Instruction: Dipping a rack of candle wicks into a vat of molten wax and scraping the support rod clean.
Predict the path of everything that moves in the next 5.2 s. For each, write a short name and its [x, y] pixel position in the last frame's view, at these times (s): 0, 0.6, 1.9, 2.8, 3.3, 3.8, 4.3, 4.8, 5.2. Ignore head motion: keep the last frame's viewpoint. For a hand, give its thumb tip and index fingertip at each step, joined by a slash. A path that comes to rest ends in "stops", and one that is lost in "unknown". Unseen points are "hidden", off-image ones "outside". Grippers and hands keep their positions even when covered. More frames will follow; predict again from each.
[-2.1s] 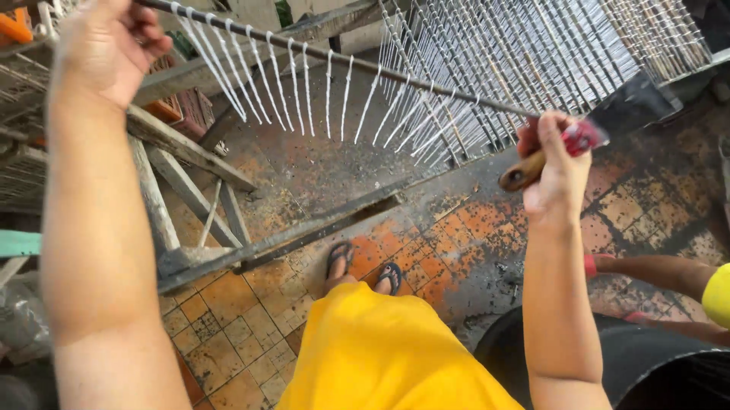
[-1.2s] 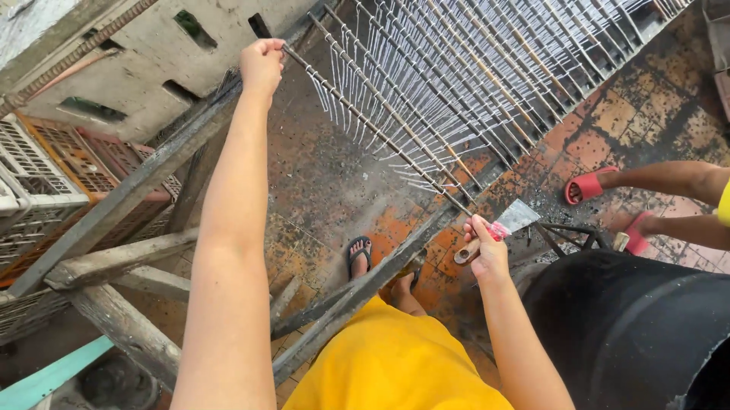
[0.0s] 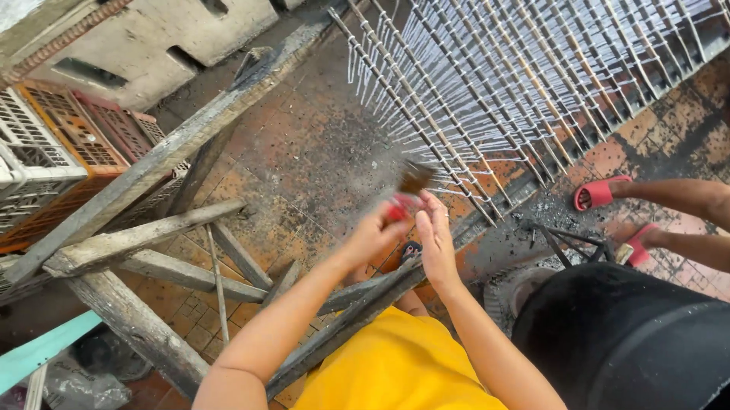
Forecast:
red-handled metal scraper: [401, 203] [338, 114] outside outside outside outside outside outside outside
left hand: [416, 220]/[414, 211] [340, 124]/[332, 120] outside outside outside outside outside outside outside
right hand: [419, 217]/[418, 196] [399, 196]/[403, 176] outside/[583, 398] outside outside outside outside outside outside

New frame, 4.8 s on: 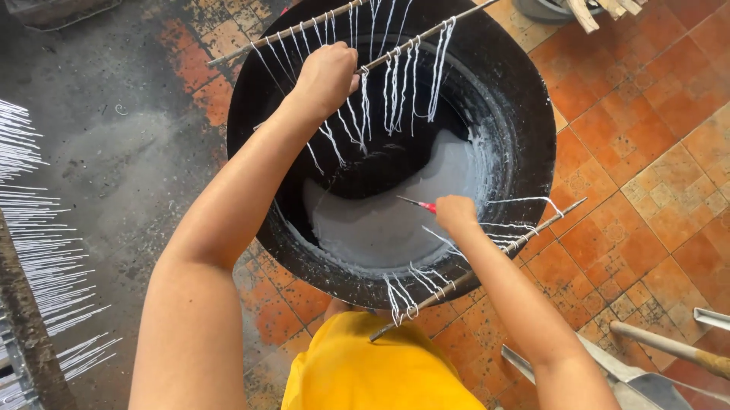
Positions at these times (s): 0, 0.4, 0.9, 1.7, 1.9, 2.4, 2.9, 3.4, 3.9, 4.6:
red-handled metal scraper: [429, 206] [450, 190] [444, 191] [430, 115] [411, 114] [405, 130] [415, 120] [447, 88] [466, 145] [461, 162]
wooden rod with white wicks: [374, 64] [382, 106] [383, 139] [390, 136] [389, 137] [389, 142] [387, 140] [393, 118] [400, 170] [414, 180]
left hand: [351, 77]/[345, 76] [362, 121]/[356, 116] [367, 153]/[363, 155] [370, 150]/[368, 149] [372, 153]/[369, 152] [371, 155]/[369, 155] [368, 153]/[364, 157] [361, 130]/[359, 127] [367, 177]/[368, 171] [379, 184]/[379, 181]
right hand: [444, 213]/[444, 214] [451, 210]/[458, 197] [442, 207]/[450, 200] [432, 131]/[438, 132] [418, 130]/[418, 123] [412, 141]/[410, 127] [424, 132]/[426, 126] [441, 114]/[448, 95] [457, 173]/[465, 151] [453, 188]/[459, 170]

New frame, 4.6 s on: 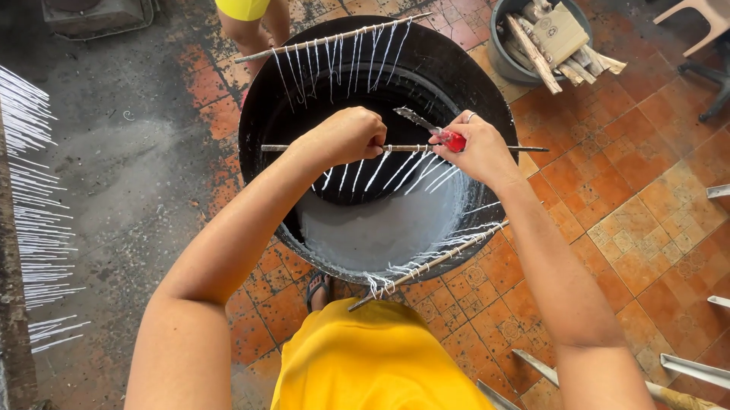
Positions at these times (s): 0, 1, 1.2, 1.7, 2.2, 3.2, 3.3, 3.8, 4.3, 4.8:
red-handled metal scraper: [443, 134] [441, 145] [439, 145] [440, 145] [441, 145] [439, 143] [441, 144] [447, 145] [453, 145] [488, 135]
left hand: [375, 151]/[375, 148] [383, 156]/[382, 142] [383, 158]/[383, 146] [389, 161]/[392, 153] [377, 158]/[380, 150] [375, 145]/[373, 136] [345, 129]/[344, 120] [326, 151]/[327, 144] [304, 145]/[308, 143] [301, 144]/[304, 142]
right hand: [435, 156]/[440, 143] [441, 166]/[445, 149] [440, 165]/[443, 148] [440, 164]/[444, 148] [441, 166]/[445, 149] [440, 164]/[443, 148] [438, 160]/[448, 157] [450, 168]/[455, 150] [451, 167]/[456, 149] [481, 158]/[485, 145]

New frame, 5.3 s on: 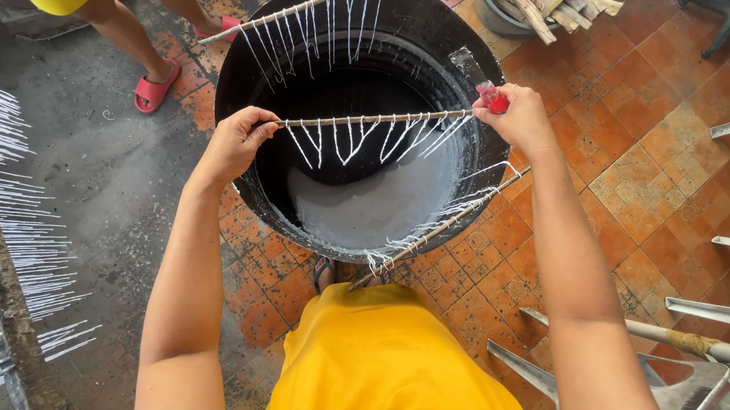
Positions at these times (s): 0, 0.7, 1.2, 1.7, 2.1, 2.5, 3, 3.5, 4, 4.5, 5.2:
red-handled metal scraper: [486, 89] [536, 85] [484, 127] [455, 142] [437, 149] [472, 110] [473, 82] [450, 117] [419, 144] [429, 170] [435, 177]
wooden rod with white wicks: [388, 118] [392, 108] [392, 93] [398, 80] [399, 47] [392, 52] [387, 61] [390, 63] [405, 55] [425, 66] [446, 122]
left hand: [275, 126]/[279, 124] [266, 125]/[270, 123] [256, 118]/[260, 118] [247, 112]/[251, 113] [228, 90]/[234, 92] [231, 98]/[236, 100] [232, 107]/[237, 110] [234, 107]/[241, 109] [238, 105]/[246, 107] [261, 121]/[266, 124] [301, 169]/[307, 167]
right hand: [474, 115]/[478, 104] [520, 92]/[521, 93] [478, 127]/[479, 135] [450, 144]/[457, 155] [435, 152]/[442, 162] [464, 114]/[460, 119] [467, 83]/[469, 88] [439, 124]/[442, 127] [415, 151]/[425, 159] [426, 177]/[439, 184] [430, 184]/[443, 195]

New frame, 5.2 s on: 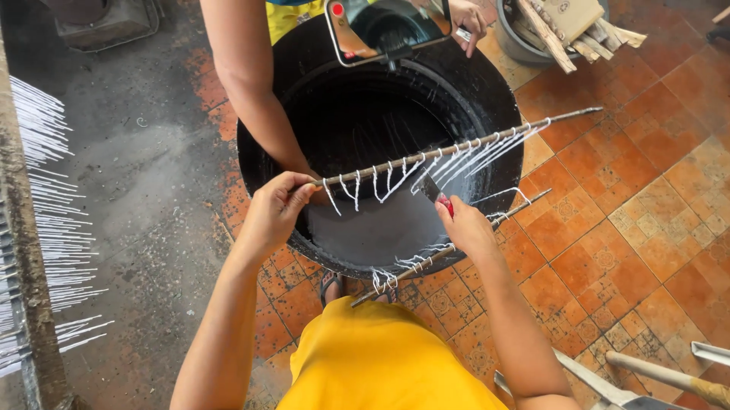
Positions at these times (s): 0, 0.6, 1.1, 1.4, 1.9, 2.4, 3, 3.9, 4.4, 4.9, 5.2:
red-handled metal scraper: [441, 200] [443, 206] [457, 211] [447, 202] [472, 231] [509, 197] [459, 201] [447, 209] [463, 197] [419, 200] [410, 206]
wooden rod with white wicks: [451, 149] [455, 156] [469, 154] [485, 143] [495, 147] [490, 151] [501, 140] [476, 98] [473, 104] [478, 118] [482, 108]
left hand: [310, 186]/[316, 184] [311, 189]/[315, 188] [315, 191]/[321, 190] [313, 190]/[320, 188] [319, 193]/[327, 195] [318, 205]/[325, 206] [312, 200]/[319, 200] [285, 177]/[293, 178] [288, 179]/[297, 180] [300, 182]/[308, 183] [298, 174]/[306, 175]
right hand: [436, 207]/[449, 218] [436, 213]/[451, 225] [449, 221]/[463, 230] [441, 210]/[453, 221] [472, 247]/[480, 246] [502, 202]/[500, 209] [452, 208]/[463, 215] [442, 222]/[457, 229] [456, 206]/[455, 214] [412, 207]/[427, 214] [406, 215]/[421, 220]

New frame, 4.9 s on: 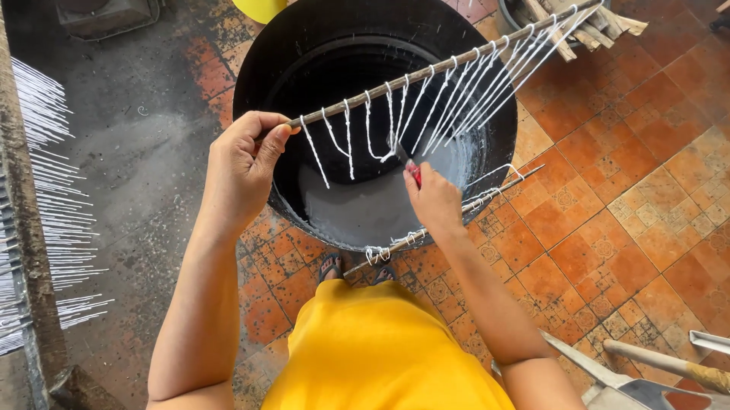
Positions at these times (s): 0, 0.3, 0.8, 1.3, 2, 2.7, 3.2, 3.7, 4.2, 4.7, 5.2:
red-handled metal scraper: [411, 167] [403, 179] [426, 161] [395, 169] [384, 155] [412, 189] [416, 160] [413, 167] [388, 182] [415, 161] [403, 184]
wooden rod with white wicks: [459, 59] [462, 48] [465, 41] [473, 32] [477, 34] [497, 36] [504, 33] [502, 33] [502, 37] [494, 33] [492, 34]
left hand: [287, 125]/[295, 129] [284, 116]/[293, 121] [288, 112]/[296, 117] [296, 103]/[307, 111] [313, 102]/[321, 108] [327, 96]/[337, 103] [333, 96]/[342, 101] stops
right hand: [403, 174]/[419, 182] [399, 187]/[415, 193] [417, 172]/[431, 180] [391, 177]/[405, 185] [380, 166]/[395, 172] [410, 201]/[424, 203] [412, 168]/[426, 178] [408, 179]/[423, 186] [386, 192]/[401, 193] [409, 171]/[425, 181] [401, 193]/[416, 196]

